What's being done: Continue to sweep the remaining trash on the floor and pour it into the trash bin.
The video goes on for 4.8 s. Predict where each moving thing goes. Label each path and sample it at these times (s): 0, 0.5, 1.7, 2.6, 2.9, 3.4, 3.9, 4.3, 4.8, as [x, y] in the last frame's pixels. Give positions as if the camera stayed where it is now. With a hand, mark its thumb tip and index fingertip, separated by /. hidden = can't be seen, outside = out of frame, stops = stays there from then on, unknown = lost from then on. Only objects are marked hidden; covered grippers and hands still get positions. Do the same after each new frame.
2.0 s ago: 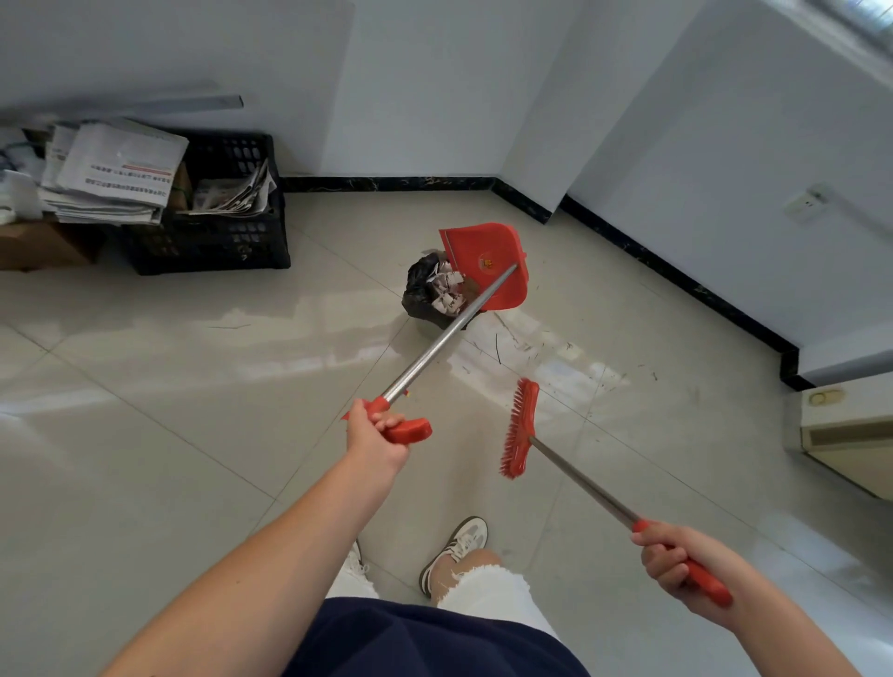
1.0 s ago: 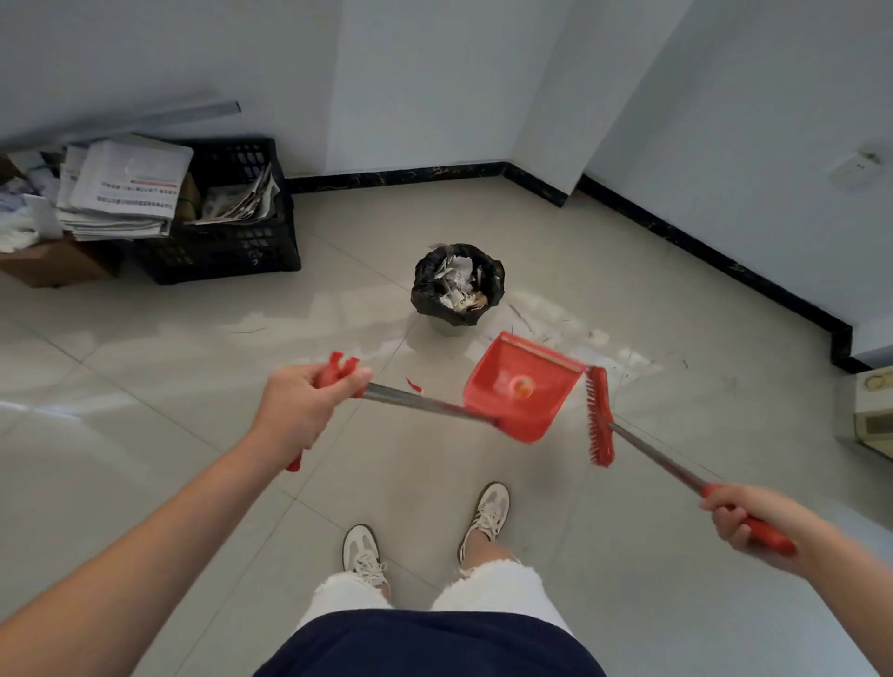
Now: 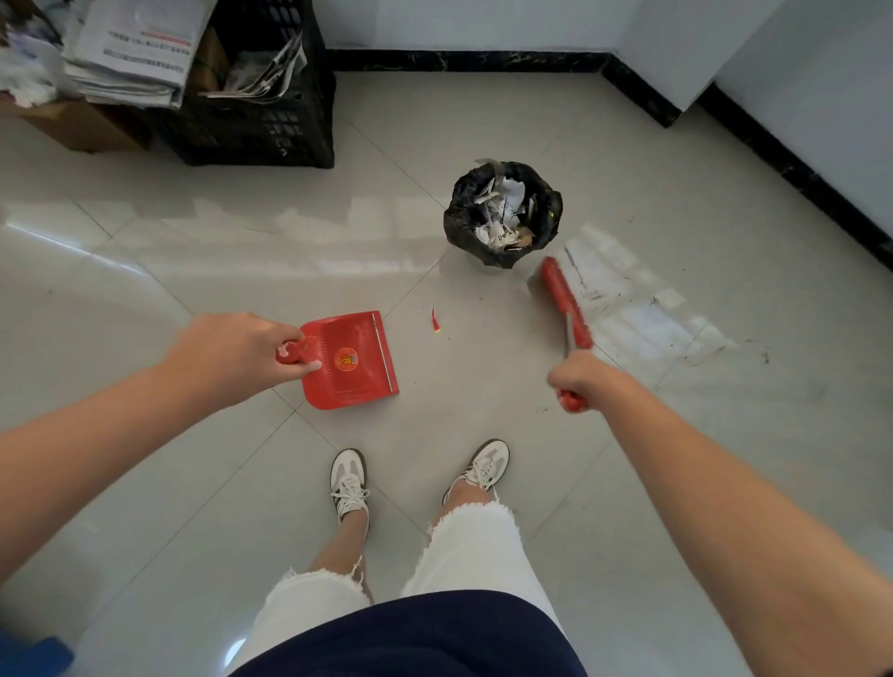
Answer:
red long-handled dustpan: [345, 360] [272, 393] [199, 407] [605, 319] [690, 297] [667, 287] [641, 286] [784, 274] [868, 276]
red broom with metal handle: [571, 332] [344, 431] [317, 461] [818, 418] [848, 386] [664, 366] [752, 383] outside outside
left hand: [319, 359]/[299, 347] [275, 366]/[241, 361] [165, 396]/[157, 388] [574, 301]/[556, 285] [666, 287]/[635, 278] [662, 279]/[619, 271] [657, 260]/[621, 254] [800, 255]/[763, 245] [851, 260]/[820, 246]
right hand: [568, 389]/[561, 392] [378, 508]/[367, 485] [396, 565]/[386, 498] [810, 495]/[809, 485] [823, 429]/[817, 425] [676, 465]/[658, 441] [825, 564]/[811, 479] outside outside

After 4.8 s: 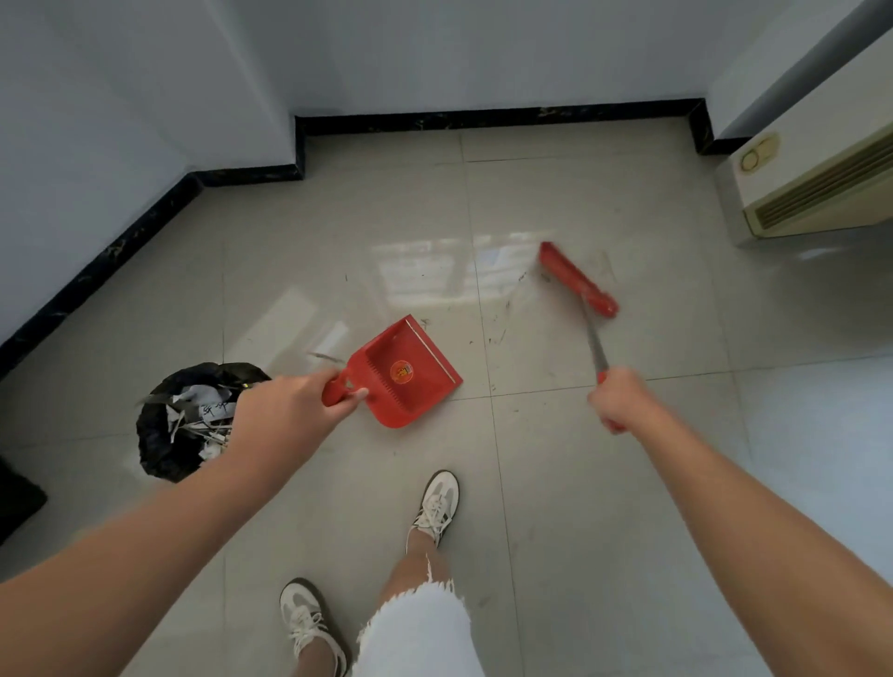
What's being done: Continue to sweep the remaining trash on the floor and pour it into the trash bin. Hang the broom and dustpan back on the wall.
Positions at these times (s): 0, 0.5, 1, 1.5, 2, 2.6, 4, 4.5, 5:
red long-handled dustpan: [400, 373] [334, 420] outside outside outside outside outside outside outside
red broom with metal handle: [593, 335] [402, 507] outside outside outside outside outside outside outside
left hand: [363, 390]/[337, 388] [311, 414]/[286, 419] outside outside outside outside outside outside outside
right hand: [606, 401]/[602, 400] [487, 630]/[463, 593] outside outside outside outside outside outside outside

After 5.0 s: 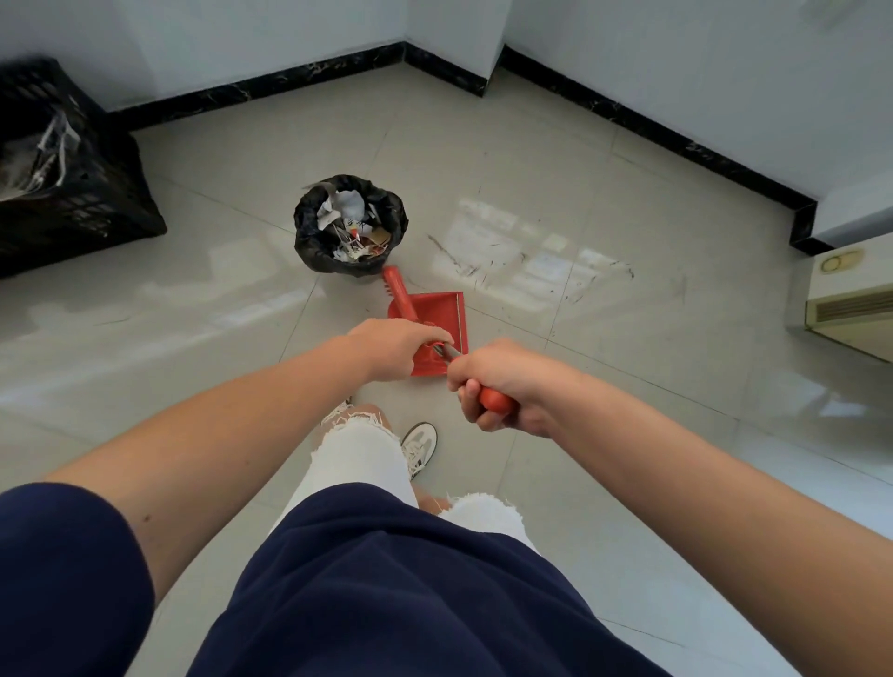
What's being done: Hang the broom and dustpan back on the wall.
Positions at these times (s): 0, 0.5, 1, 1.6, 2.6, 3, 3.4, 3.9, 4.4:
red long-handled dustpan: [433, 328] [446, 330] [474, 331] [633, 26] outside outside outside outside outside
red broom with metal handle: [446, 350] [452, 366] [486, 270] outside outside outside outside outside outside
left hand: [405, 353]/[452, 340] [425, 376]/[447, 366] [501, 256]/[484, 256] outside outside outside outside outside outside
right hand: [457, 387]/[456, 370] [452, 401]/[450, 388] [564, 272]/[572, 182] outside outside outside outside outside outside

